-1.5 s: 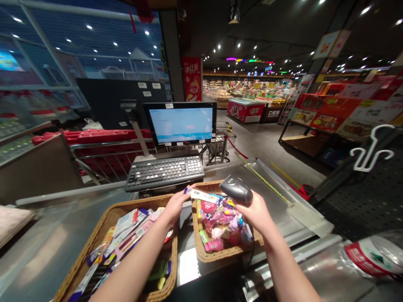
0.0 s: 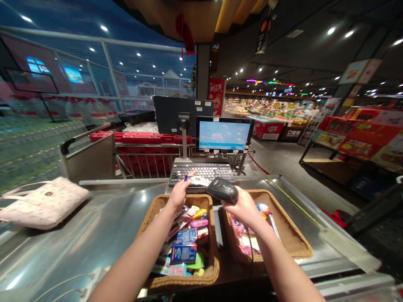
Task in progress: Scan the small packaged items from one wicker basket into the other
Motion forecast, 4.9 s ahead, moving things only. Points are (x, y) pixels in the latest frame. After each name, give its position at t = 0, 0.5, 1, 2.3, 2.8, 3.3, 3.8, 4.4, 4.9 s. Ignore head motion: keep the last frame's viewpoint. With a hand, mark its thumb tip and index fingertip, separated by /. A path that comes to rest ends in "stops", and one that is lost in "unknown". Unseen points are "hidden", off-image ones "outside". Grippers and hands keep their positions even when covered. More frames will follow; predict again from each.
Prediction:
black handheld barcode scanner: (222, 190) (217, 194) (210, 199) (292, 206) (298, 204) (293, 200) (292, 200) (280, 190) (264, 192)
long white and purple packet: hidden (189, 193) (175, 229) stops
long slim pink packet: hidden hidden hidden hidden hidden hidden (236, 204) (231, 181) (220, 179)
right hand: (226, 202)/(224, 197) (221, 206)/(220, 204) (213, 212)/(212, 209) (292, 218)/(289, 213) (298, 217)/(296, 211) (295, 213)/(291, 206) (292, 212)/(289, 205) (282, 203)/(280, 198) (268, 205)/(264, 196)

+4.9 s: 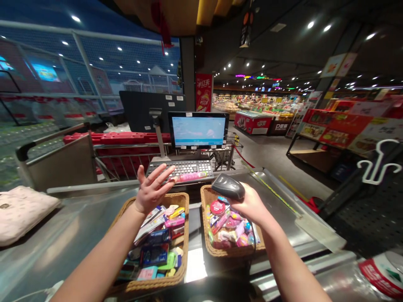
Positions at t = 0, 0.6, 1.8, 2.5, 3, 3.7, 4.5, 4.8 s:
black handheld barcode scanner: (229, 187) (216, 190) (186, 201) (241, 194) (267, 199) (255, 188) (259, 191) (258, 191)
long slim pink packet: (186, 177) (174, 178) (149, 216) (148, 219) stops
left hand: (171, 183)/(174, 186) (156, 186)/(158, 188) (135, 220)/(143, 217) (171, 214)/(172, 208) (222, 217)/(221, 211) (225, 235)/(221, 220) (226, 209)/(225, 206) (221, 202)/(219, 202)
right hand: (231, 200)/(229, 191) (220, 203)/(217, 195) (189, 214)/(187, 208) (236, 207)/(238, 202) (262, 209)/(262, 203) (255, 200)/(253, 194) (259, 202)/(257, 196) (258, 203)/(256, 197)

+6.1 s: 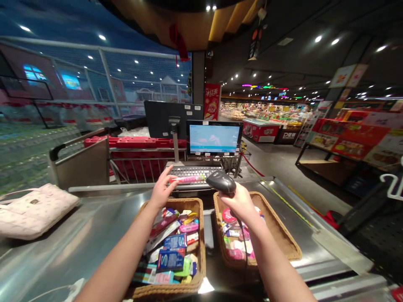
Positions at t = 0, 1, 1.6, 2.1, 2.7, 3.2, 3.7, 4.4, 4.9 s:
black handheld barcode scanner: (221, 182) (203, 185) (205, 193) (215, 200) (274, 216) (290, 210) (285, 204) (273, 192) (234, 195)
pink candy tube with green end: (191, 180) (176, 178) (180, 202) (183, 223) (179, 222) (179, 222) (179, 222) (179, 222) hidden
chunky pink candy pack: (235, 253) (235, 253) (235, 253) (235, 253) (235, 253) (235, 253) (236, 238) (237, 215) (204, 188)
left hand: (177, 181)/(178, 180) (162, 182)/(164, 181) (167, 201)/(168, 203) (175, 223)/(171, 220) (226, 231)/(226, 230) (232, 254)/(236, 246) (237, 249)/(237, 240) (228, 214)/(228, 212) (196, 192)/(196, 189)
right hand: (223, 195)/(222, 192) (205, 198)/(205, 197) (205, 205)/(205, 204) (214, 212)/(214, 209) (267, 231)/(267, 224) (287, 225)/(283, 217) (286, 217)/(282, 211) (270, 204)/(269, 200) (233, 208)/(233, 206)

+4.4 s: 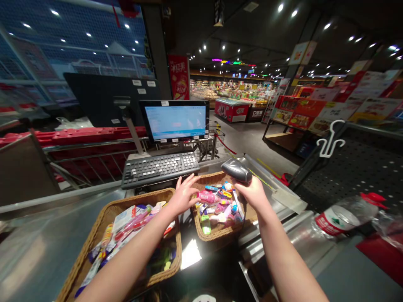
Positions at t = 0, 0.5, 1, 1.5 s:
black handheld barcode scanner: (237, 171) (198, 182) (180, 189) (170, 200)
chunky pink candy pack: (208, 198) (170, 179) (150, 179) (141, 183)
left hand: (199, 199)/(199, 197) (160, 186)/(160, 182) (138, 187)/(139, 182) (128, 193)/(129, 187)
right hand: (234, 183)/(233, 179) (198, 196)/(199, 193) (181, 202)/(182, 198) (174, 215)/(175, 210)

